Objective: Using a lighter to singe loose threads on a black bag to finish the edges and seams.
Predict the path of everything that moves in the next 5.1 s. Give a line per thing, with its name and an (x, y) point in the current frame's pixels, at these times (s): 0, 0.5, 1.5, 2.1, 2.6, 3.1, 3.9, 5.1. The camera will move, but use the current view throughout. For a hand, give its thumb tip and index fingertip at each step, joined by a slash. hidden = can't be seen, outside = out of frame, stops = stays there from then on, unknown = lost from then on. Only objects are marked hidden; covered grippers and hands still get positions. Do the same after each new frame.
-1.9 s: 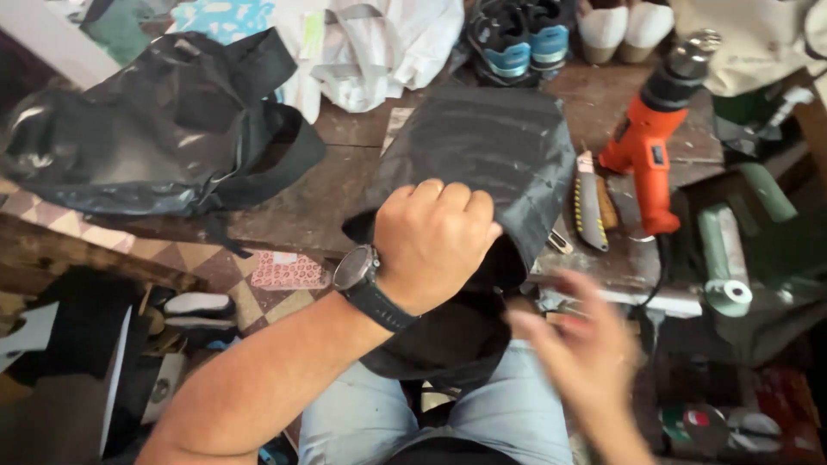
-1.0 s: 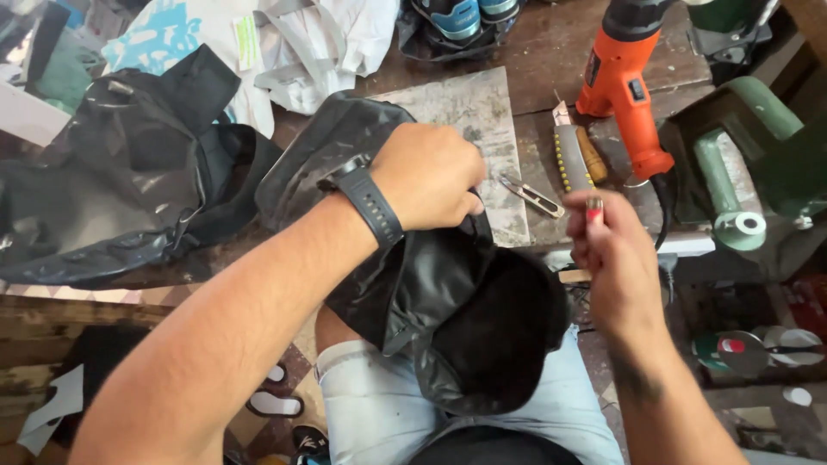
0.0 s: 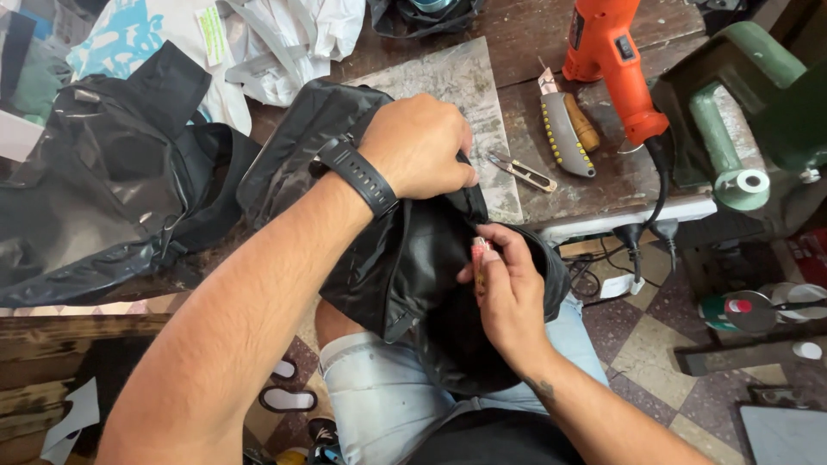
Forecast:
black quilted backpack: (394, 239) (393, 237) (394, 236) (402, 222) (405, 224) (407, 214) (398, 214) (414, 229)
small red lighter: (481, 258) (482, 240) (485, 237) (520, 194) (532, 199) (501, 237) (503, 233) (524, 200)
left hand: (468, 176)/(461, 170) (473, 179)/(462, 170) (480, 173)/(457, 170) (480, 229)/(470, 219) (479, 219)/(466, 216) (477, 212)/(466, 220) (476, 215)/(467, 225) (396, 379)/(346, 337)
right hand: (489, 251)/(479, 227) (483, 232)/(491, 221) (483, 232)/(497, 225) (500, 199)/(510, 174) (525, 212)/(532, 184) (500, 235)/(499, 216) (505, 230)/(510, 221) (506, 204)/(520, 184)

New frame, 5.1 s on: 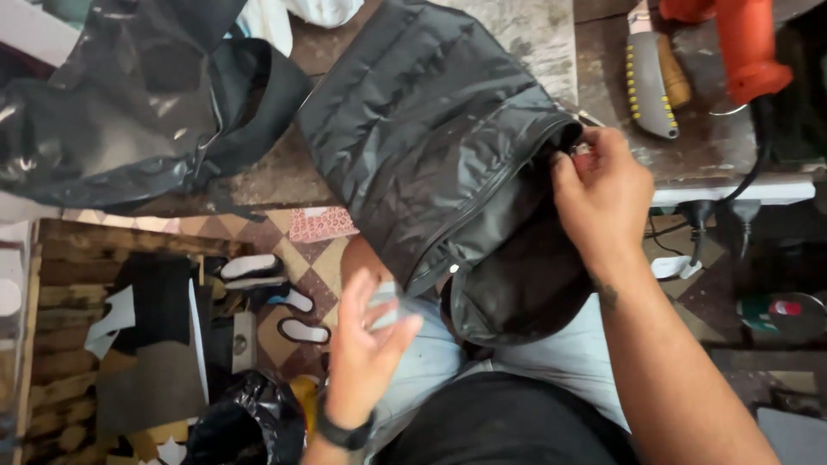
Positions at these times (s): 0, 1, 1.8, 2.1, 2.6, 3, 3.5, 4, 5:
black quilted backpack: (452, 174) (452, 166) (454, 169) (456, 168) (455, 172) (456, 168) (456, 172) (459, 171) (469, 167)
small red lighter: (581, 155) (440, 270) (445, 252) (446, 250) (467, 258) (436, 271) (438, 274) (484, 233) (480, 261)
left hand: (416, 325)/(369, 277) (385, 272)/(377, 255) (382, 273)/(377, 254) (383, 269)/(377, 251) (383, 268)/(378, 251) (391, 266)/(382, 249) (394, 267)/(385, 248) (393, 273)/(385, 254) (422, 262)/(464, 253)
right hand: (560, 157)/(581, 136) (435, 274)/(431, 261) (432, 270)/(445, 239) (423, 261)/(439, 247) (468, 284)/(453, 251) (433, 279)/(431, 259) (436, 279)/(433, 256) (456, 244)/(470, 223) (447, 272)/(444, 259)

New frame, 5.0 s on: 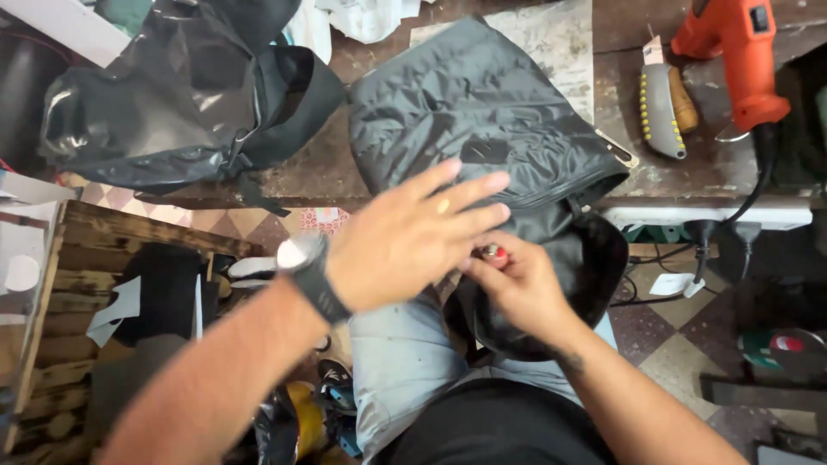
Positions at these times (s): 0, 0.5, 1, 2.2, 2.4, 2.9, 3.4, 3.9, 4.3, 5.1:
black quilted backpack: (491, 168) (561, 296) (431, 258) (466, 243) (466, 238) (474, 231) (472, 233) (472, 235) (488, 246) (496, 253)
small red lighter: (495, 256) (571, 204) (599, 280) (492, 304) (578, 257) (551, 259) (540, 245) (551, 241) (567, 246) (570, 249)
left hand: (443, 249)/(483, 243) (507, 200)/(448, 214) (509, 182)/(469, 193) (496, 153)/(449, 164) (476, 160)/(499, 182) (472, 156)/(494, 176) (471, 162)/(470, 187) (472, 161)/(460, 188) (494, 169)/(479, 199) (492, 176)/(467, 205)
right hand: (464, 264)/(461, 252) (524, 253)/(515, 210) (600, 299)/(621, 223) (483, 294)/(499, 249) (556, 265)/(580, 222) (543, 246)/(546, 212) (529, 237)/(540, 220) (537, 240)/(557, 218) (542, 228)/(600, 210) (561, 272)/(612, 226)

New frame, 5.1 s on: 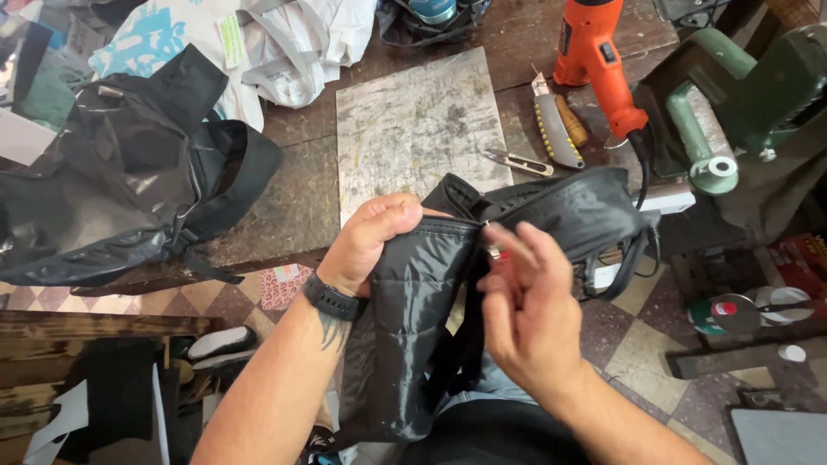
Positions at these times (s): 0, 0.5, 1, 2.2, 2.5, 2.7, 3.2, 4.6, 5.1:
black quilted backpack: (439, 278) (439, 283) (438, 284) (436, 286) (436, 286) (434, 286) (429, 284) (301, 385) (230, 368)
small red lighter: (500, 262) (498, 277) (498, 277) (495, 266) (498, 270) (489, 271) (737, 236) hidden hidden
left hand: (422, 211)/(406, 240) (438, 213)/(395, 235) (445, 210)/(401, 234) (447, 210)/(403, 235) (443, 203)/(416, 232) (442, 201)/(413, 229) (437, 208)/(388, 230) (316, 423)/(326, 406) (218, 453)/(217, 411)
right hand: (499, 284)/(528, 236) (494, 280)/(494, 249) (499, 278)/(492, 245) (493, 276)/(509, 245) (494, 276)/(498, 243) (492, 280)/(476, 240) (685, 239)/(684, 200) outside (407, 215)/(406, 196)

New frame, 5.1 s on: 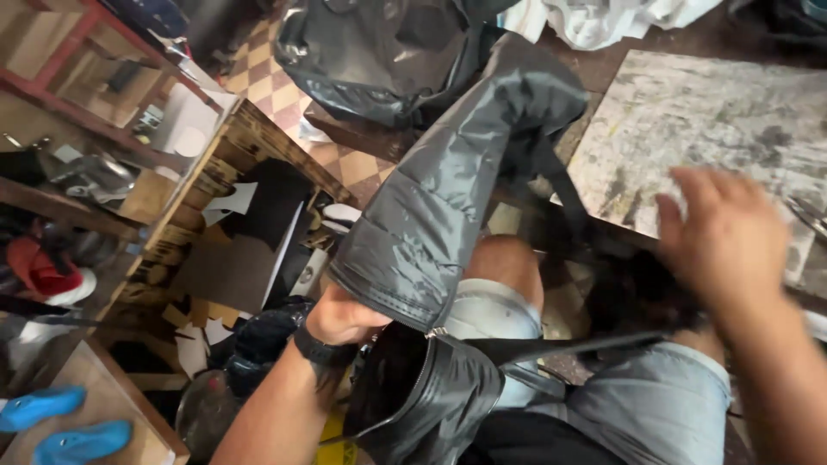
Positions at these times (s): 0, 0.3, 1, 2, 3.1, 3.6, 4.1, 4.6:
black quilted backpack: (433, 239) (458, 221) (489, 243) (504, 254) (504, 265) (477, 276) (453, 298) (475, 314)
left hand: (391, 297)/(406, 265) (420, 265)/(438, 234) (456, 291)/(416, 324) (480, 143)/(467, 94) (498, 326)/(505, 294) (452, 236)/(473, 188) (468, 261)/(483, 233) (487, 246)/(490, 201)
right hand: (661, 207)/(676, 188) (491, 360)/(474, 300) (592, 191)/(558, 161) (667, 280)/(665, 245) (609, 232)/(555, 189) (516, 269)/(518, 233) (493, 303)/(534, 200) (552, 248)/(559, 240)

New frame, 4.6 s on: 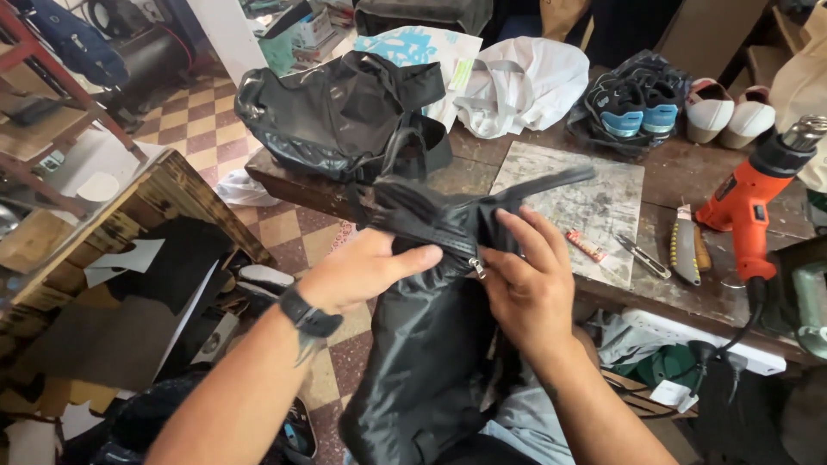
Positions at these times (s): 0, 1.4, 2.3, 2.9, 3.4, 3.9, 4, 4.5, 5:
black quilted backpack: (426, 316) (435, 310) (445, 323) (457, 295) (430, 322) (432, 315) (428, 313) (414, 313) (450, 296)
left hand: (437, 255)/(432, 231) (396, 231)/(397, 235) (419, 230)/(422, 231) (372, 235)/(376, 238) (403, 272)/(403, 271) (391, 235)/(390, 234) (394, 238)/(403, 230) (409, 259)/(398, 191) (419, 305)/(361, 222)
right hand: (479, 260)/(484, 252) (482, 259)/(494, 235) (452, 235)/(459, 201) (574, 236)/(591, 206) (418, 271)/(426, 267) (442, 296)/(449, 288) (439, 299)/(446, 292) (486, 252)/(494, 218) (527, 209)/(541, 235)

